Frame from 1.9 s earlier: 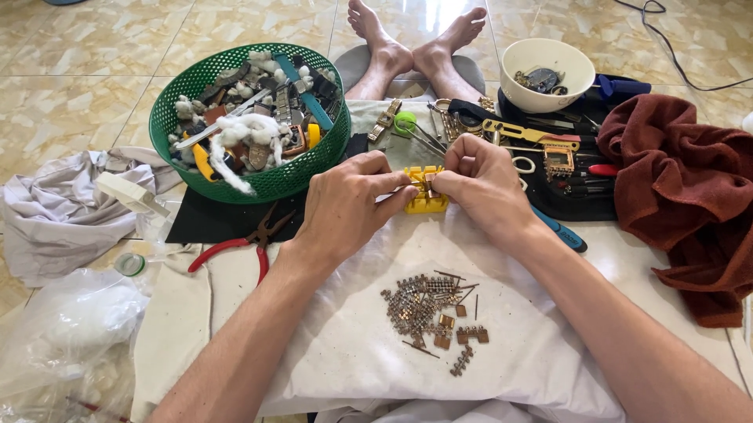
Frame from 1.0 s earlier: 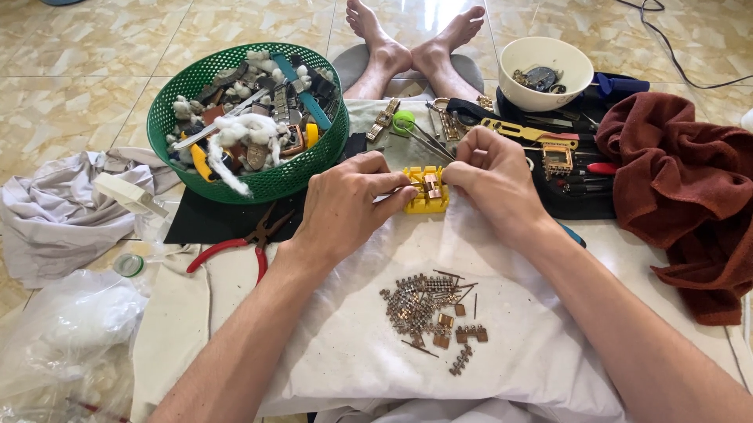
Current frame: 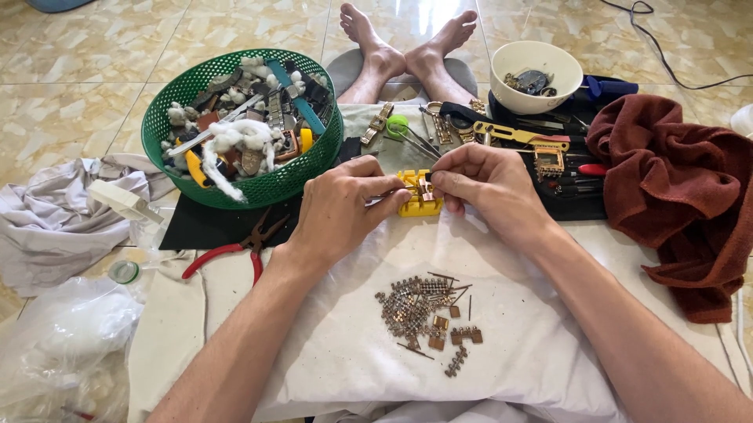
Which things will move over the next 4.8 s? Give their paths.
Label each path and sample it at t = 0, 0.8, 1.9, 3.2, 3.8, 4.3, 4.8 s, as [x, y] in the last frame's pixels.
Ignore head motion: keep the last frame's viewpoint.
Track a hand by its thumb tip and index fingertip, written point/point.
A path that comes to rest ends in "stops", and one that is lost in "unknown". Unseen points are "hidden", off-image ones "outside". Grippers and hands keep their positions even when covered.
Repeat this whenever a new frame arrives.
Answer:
right hand: [434, 179]/[434, 168] [422, 193]/[426, 183] [426, 193]/[438, 193] [428, 194]/[436, 190] [427, 187]/[433, 187] [426, 187]/[433, 186] [444, 184]/[451, 183]

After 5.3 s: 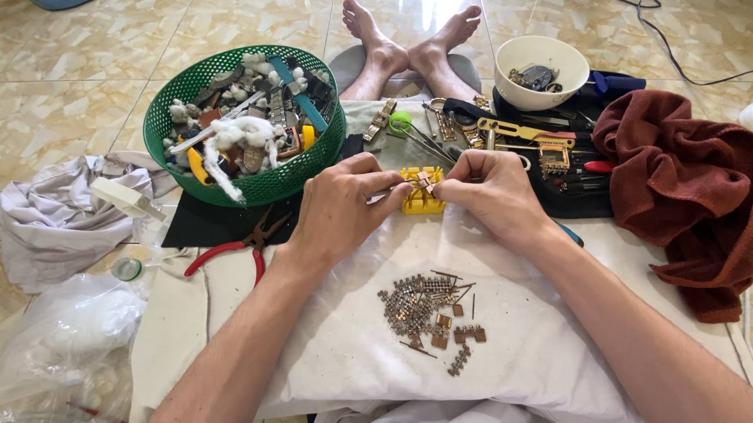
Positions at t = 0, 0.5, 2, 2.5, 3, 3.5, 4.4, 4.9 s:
left hand: [407, 185]/[404, 183] [408, 192]/[406, 187] [412, 189]/[412, 181] [387, 180]/[379, 174] [391, 185]/[391, 183] [388, 193]/[388, 192] [402, 192]/[390, 192] [403, 189]/[393, 193]
right hand: [440, 197]/[442, 192] [446, 181]/[448, 179] [439, 189]/[443, 187] [440, 187]/[442, 186] [441, 187]/[443, 185] [439, 188]/[441, 185] [438, 187]/[442, 185] [431, 183]/[440, 186]

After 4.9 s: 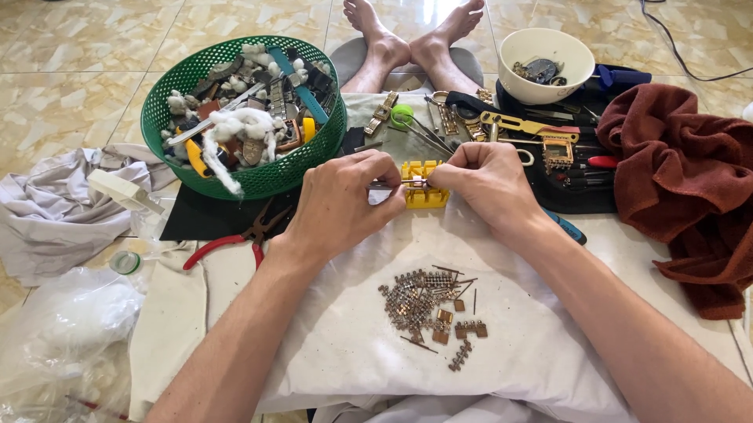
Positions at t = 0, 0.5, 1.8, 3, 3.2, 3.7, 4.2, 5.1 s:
metal tweezers: [388, 184] [390, 185] [398, 184] [400, 185] [401, 185] stops
left hand: [403, 187]/[393, 190] [404, 185]/[397, 188] [402, 183]/[399, 189] [395, 187]/[392, 191] [398, 189]/[390, 191] [401, 186]/[407, 183] [399, 178]/[405, 181] [405, 182]/[401, 187]
right hand: [431, 181]/[441, 184] [437, 178]/[445, 181] [447, 186]/[446, 182] [438, 189]/[442, 188] [438, 187]/[440, 186] [441, 187]/[440, 185] [441, 180]/[445, 179] [442, 179]/[444, 179]

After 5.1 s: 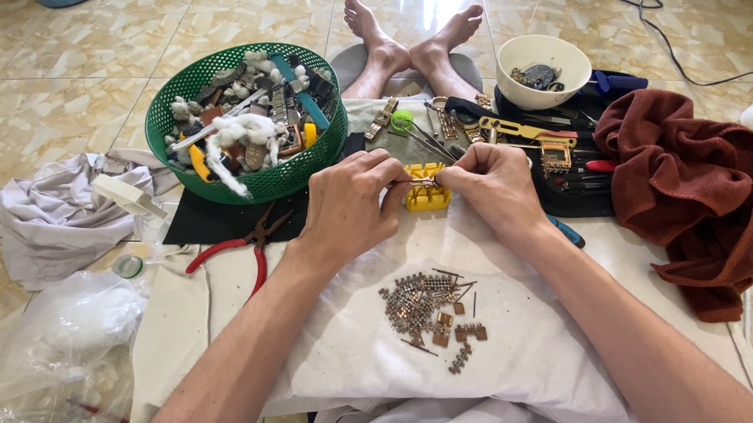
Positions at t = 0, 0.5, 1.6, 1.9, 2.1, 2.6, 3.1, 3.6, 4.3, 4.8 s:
right hand: [443, 178]/[445, 178] [445, 181]/[447, 182] [445, 182]/[452, 185] [443, 180]/[456, 186] [439, 181]/[456, 187] [437, 185]/[452, 189] [438, 189]/[451, 192] [447, 192]/[451, 190] [447, 183]/[449, 182] [447, 184]/[447, 181]

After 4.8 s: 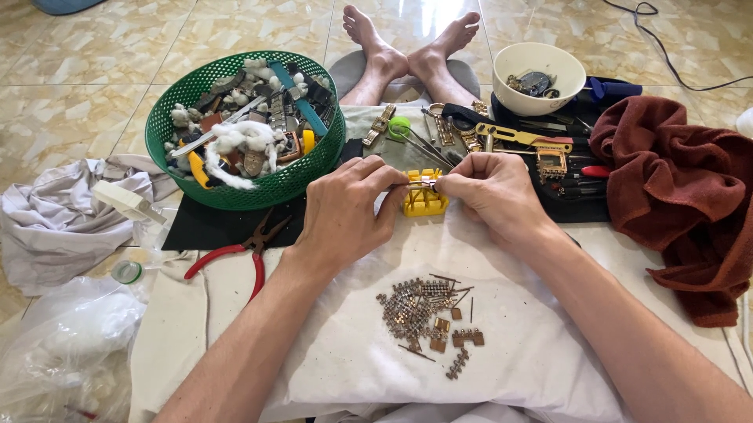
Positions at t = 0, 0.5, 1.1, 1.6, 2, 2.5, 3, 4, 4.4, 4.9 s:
metal tweezers: [406, 183] [407, 181] [410, 183] [406, 180] [404, 179] [402, 180] [395, 176] [393, 185] stops
left hand: [404, 183]/[404, 180] [405, 181]/[409, 177] [405, 179]/[406, 183] [402, 178]/[404, 177] [398, 180]/[399, 174] [397, 180]/[398, 176] [395, 179]/[398, 173] [395, 184]/[399, 181] [390, 194]/[393, 190] [390, 190]/[396, 186]
right hand: [444, 188]/[444, 185] [446, 186]/[447, 184] [442, 185]/[446, 184] [449, 182]/[451, 181] [448, 181]/[451, 180] [444, 176]/[452, 177] [450, 170]/[460, 174] [433, 182]/[437, 183] stops

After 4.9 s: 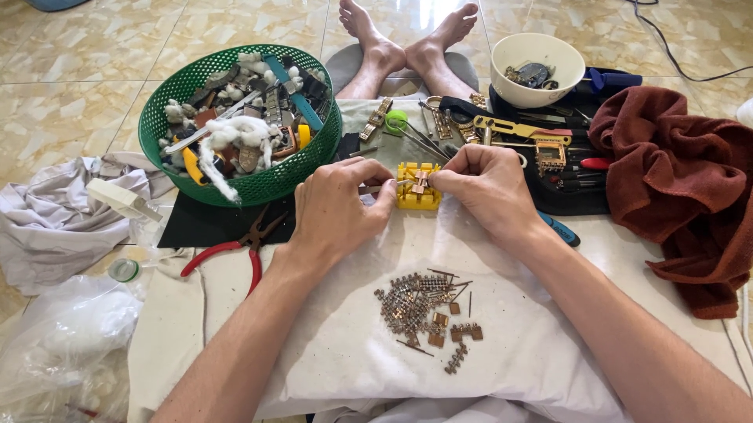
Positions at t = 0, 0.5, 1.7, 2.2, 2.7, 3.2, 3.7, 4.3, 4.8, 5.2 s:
left hand: [387, 187]/[393, 183] [393, 184]/[396, 183] [398, 179]/[399, 178] [391, 191]/[388, 184] [387, 187]/[391, 187] [394, 183]/[392, 191] [391, 182]/[387, 189] [383, 180]/[377, 188] [386, 181]/[391, 188] [392, 182]/[387, 192]

